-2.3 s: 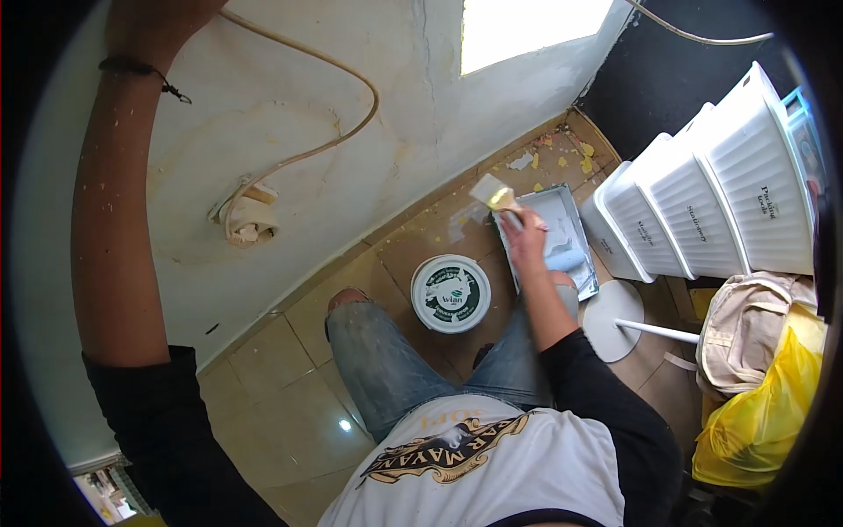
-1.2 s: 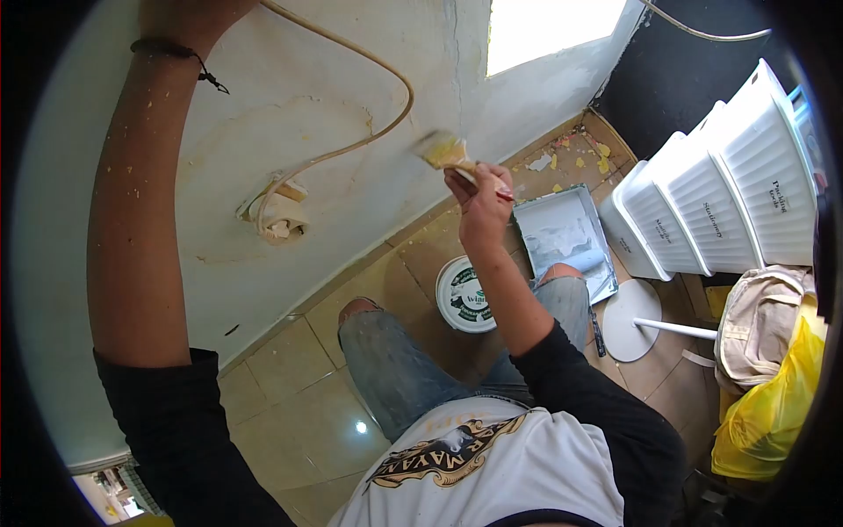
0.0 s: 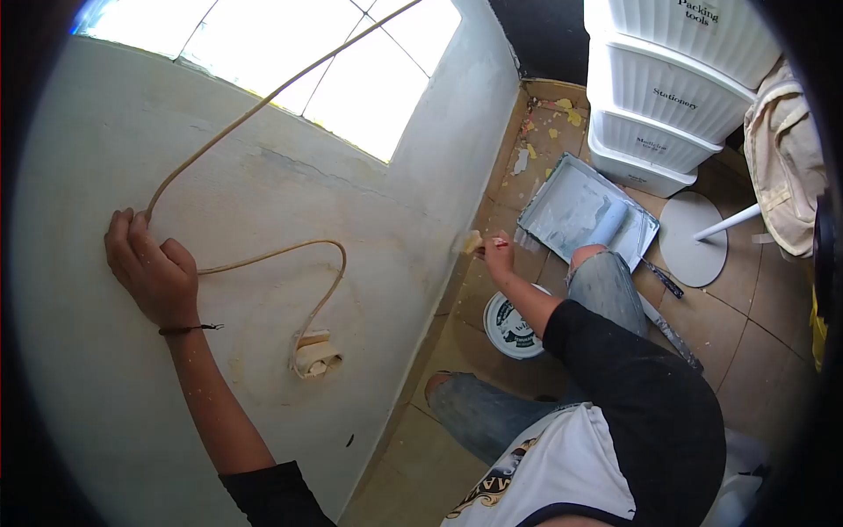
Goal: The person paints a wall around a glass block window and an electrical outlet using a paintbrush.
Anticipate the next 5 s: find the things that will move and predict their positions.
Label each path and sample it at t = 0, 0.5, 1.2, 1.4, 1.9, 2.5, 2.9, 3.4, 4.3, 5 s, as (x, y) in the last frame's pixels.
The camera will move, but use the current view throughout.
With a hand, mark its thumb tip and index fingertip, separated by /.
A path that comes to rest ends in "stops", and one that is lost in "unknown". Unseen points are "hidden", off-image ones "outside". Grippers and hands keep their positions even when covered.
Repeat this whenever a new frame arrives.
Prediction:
paintbrush with red-tipped wooden handle: (479, 244) (553, 193) (545, 218) (545, 223) (545, 221) (520, 234) (452, 269) (463, 266) (444, 290) (462, 257)
left hand: (150, 243)/(139, 209) (144, 239)/(134, 209) (143, 235)/(135, 208) (144, 235)/(136, 209) (148, 231)/(136, 205) (148, 232)/(136, 205) (151, 230)/(140, 202) (149, 231)/(138, 204) (150, 233)/(140, 207) (165, 229)/(152, 208)
right hand: (480, 235)/(482, 237) (555, 188)/(557, 188) (544, 211)/(547, 207) (546, 222)/(546, 217) (543, 218)/(545, 214) (534, 225)/(532, 223) (459, 261)/(458, 262) (470, 260)/(471, 259) (449, 280)/(450, 278) (466, 250)/(466, 247)

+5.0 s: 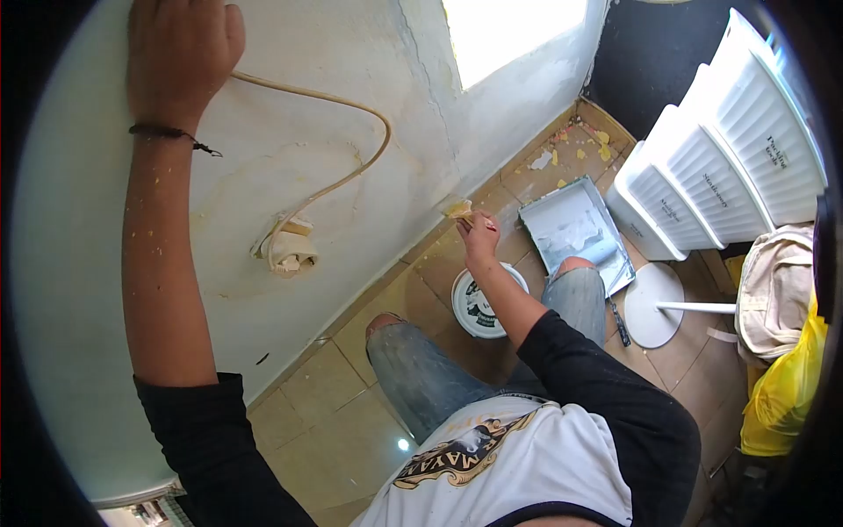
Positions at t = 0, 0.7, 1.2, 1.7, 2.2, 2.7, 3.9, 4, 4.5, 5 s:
paintbrush with red-tipped wooden handle: (466, 215) (521, 207) (514, 209) (506, 210) (498, 212) (469, 201) (490, 140) (486, 157) (526, 133) (494, 144)
left hand: (219, 5)/outside (200, 3)/outside unknown
right hand: (475, 210)/(474, 208) (528, 199)/(529, 200) unknown

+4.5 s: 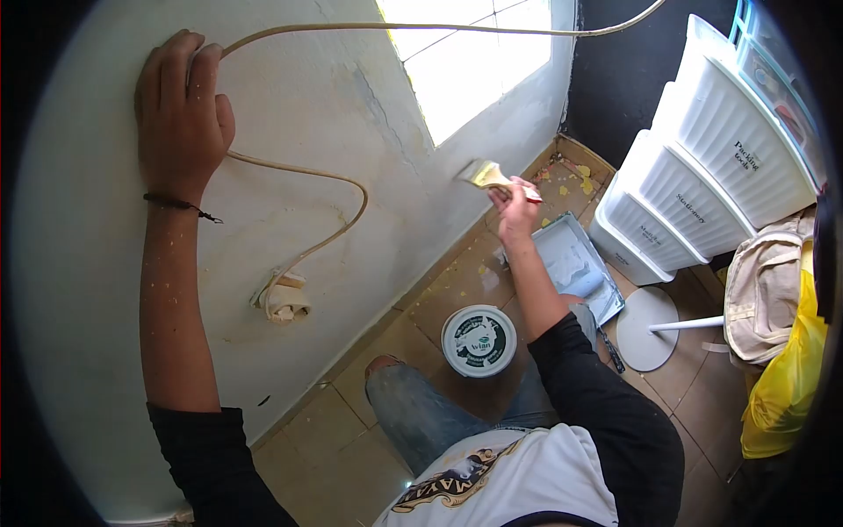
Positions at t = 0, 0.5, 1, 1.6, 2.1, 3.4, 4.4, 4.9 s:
paintbrush with red-tipped wooden handle: (499, 180) (466, 196) (543, 249) (545, 252) (451, 221) (427, 223) (382, 77) (345, 27)
beige electrical cable: (233, 154) (232, 154) (231, 158) (230, 156) (224, 156) (221, 167) (120, 170) (112, 173)
left hand: (198, 89)/(212, 45) (201, 86)/(213, 42) (194, 98)/(206, 63) (188, 94)/(197, 58) (189, 88)/(192, 56) (200, 82)/(192, 65) (91, 111)/(83, 80) (81, 113)/(70, 87)
right hand: (514, 181)/(513, 181) (493, 201)/(490, 200) (546, 240)/(550, 243) (550, 247)/(552, 248) (482, 233)/(479, 228) (444, 221)/(439, 215) (427, 100)/(411, 89) (398, 29)/(384, 24)

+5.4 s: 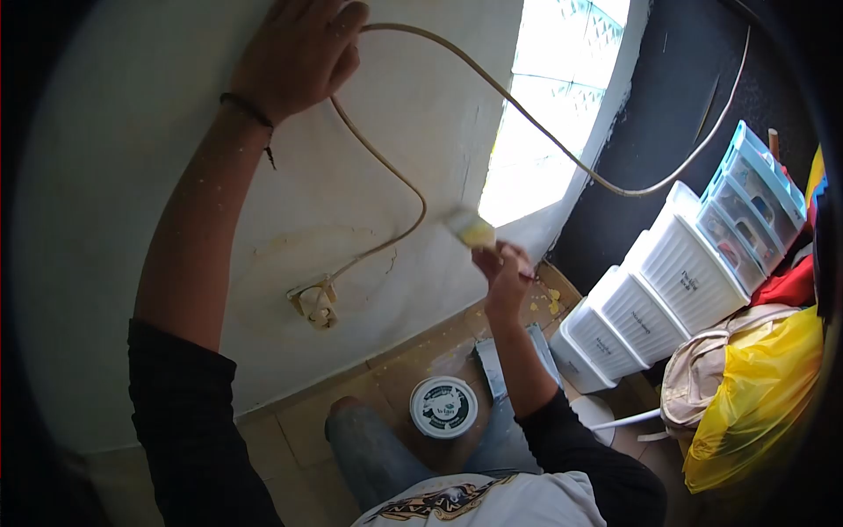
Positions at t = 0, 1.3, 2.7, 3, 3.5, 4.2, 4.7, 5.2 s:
paintbrush with red-tipped wooden handle: (485, 240) (481, 238) (498, 213) (481, 245) (512, 189) (485, 198) (461, 127) (526, 314)
beige electrical cable: (335, 101) (341, 96) (351, 99) (352, 98) (350, 96) (351, 89) (348, 91) (311, 88)
left hand: (344, 33)/(350, 7) (351, 29)/(367, 6) (359, 35)/(373, 14) (359, 34)/(371, 13) (356, 33)/(367, 11) (353, 28)/(356, 11) (350, 27)/(358, 12) (320, 21)/(330, 0)
right hand: (505, 244)/(498, 240) (474, 264)/(474, 252) (508, 234)/(503, 236) (486, 273)/(481, 271) (520, 213)/(514, 213) (491, 233)/(486, 228) (474, 184)/(465, 176) (524, 319)/(527, 315)

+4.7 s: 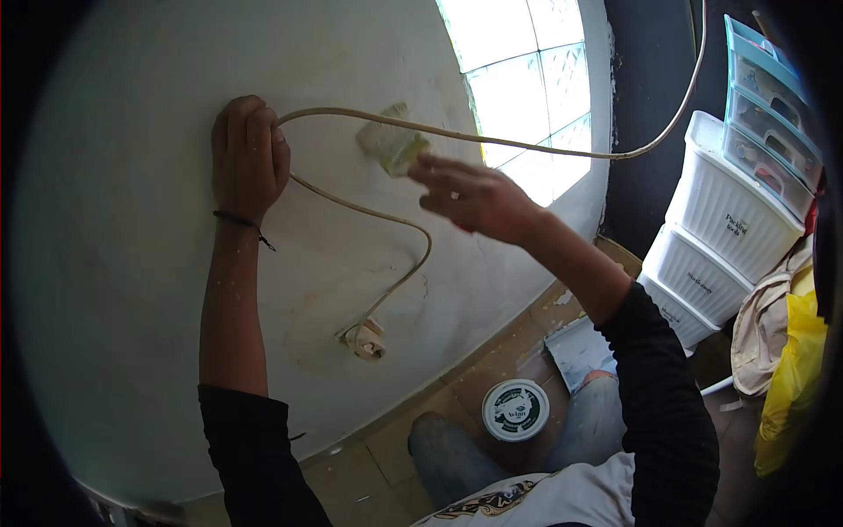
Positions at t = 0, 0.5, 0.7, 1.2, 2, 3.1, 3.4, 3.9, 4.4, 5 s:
paintbrush with red-tipped wooden handle: (414, 158) (574, 304) (588, 333) (575, 341) (588, 349) (601, 332) (554, 293) (511, 226) (517, 271) (509, 166)
beige electrical cable: (295, 178) (283, 173) (292, 177) (309, 188) (308, 188) (301, 177) stops
right hand: (447, 206)/(434, 202) (572, 309)/(575, 304) (582, 330)/(585, 326) (573, 344)/(573, 340) (589, 346)/(590, 344) (615, 331)/(613, 333) (573, 293)/(573, 292) (520, 223)/(519, 229) (523, 265)/(526, 273) (522, 171)/(527, 177)

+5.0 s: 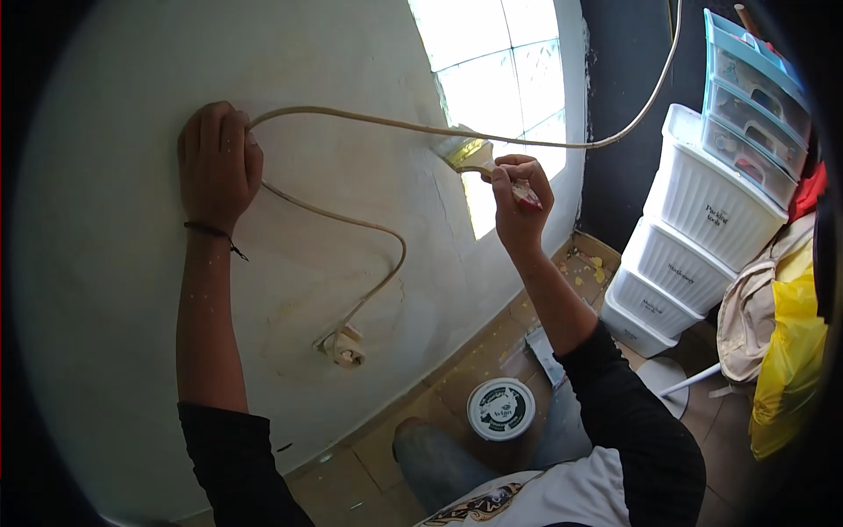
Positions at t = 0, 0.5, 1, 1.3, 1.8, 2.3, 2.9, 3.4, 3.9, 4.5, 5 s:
paintbrush with red-tipped wooden handle: (483, 165) (480, 191) (457, 79) (480, 180) (480, 251) (492, 245) (487, 223) (484, 278) (538, 247) (464, 328) (435, 374)
beige electrical cable: (267, 186) (268, 186) (266, 182) (266, 180) (265, 181) (261, 181) (245, 177) (238, 177) stops
left hand: (243, 134)/(239, 119) (244, 137)/(241, 121) (240, 134)/(236, 118) (241, 131)/(236, 115) (242, 126)/(238, 115) (243, 126)/(238, 114) (224, 125)/(222, 112) (219, 126)/(216, 112) (218, 127)/(214, 117) (227, 123)/(221, 116) (224, 123)/(218, 114)
right hand: (496, 169)/(502, 175) (494, 183)/(499, 191) (471, 90)/(480, 100) (491, 172)/(498, 183) (493, 254)/(498, 262) (498, 248)/(505, 254) (493, 223)/(501, 230) (485, 298)/(484, 288) (535, 262)/(537, 254) (473, 342)/(470, 335) (445, 382)/(439, 374)

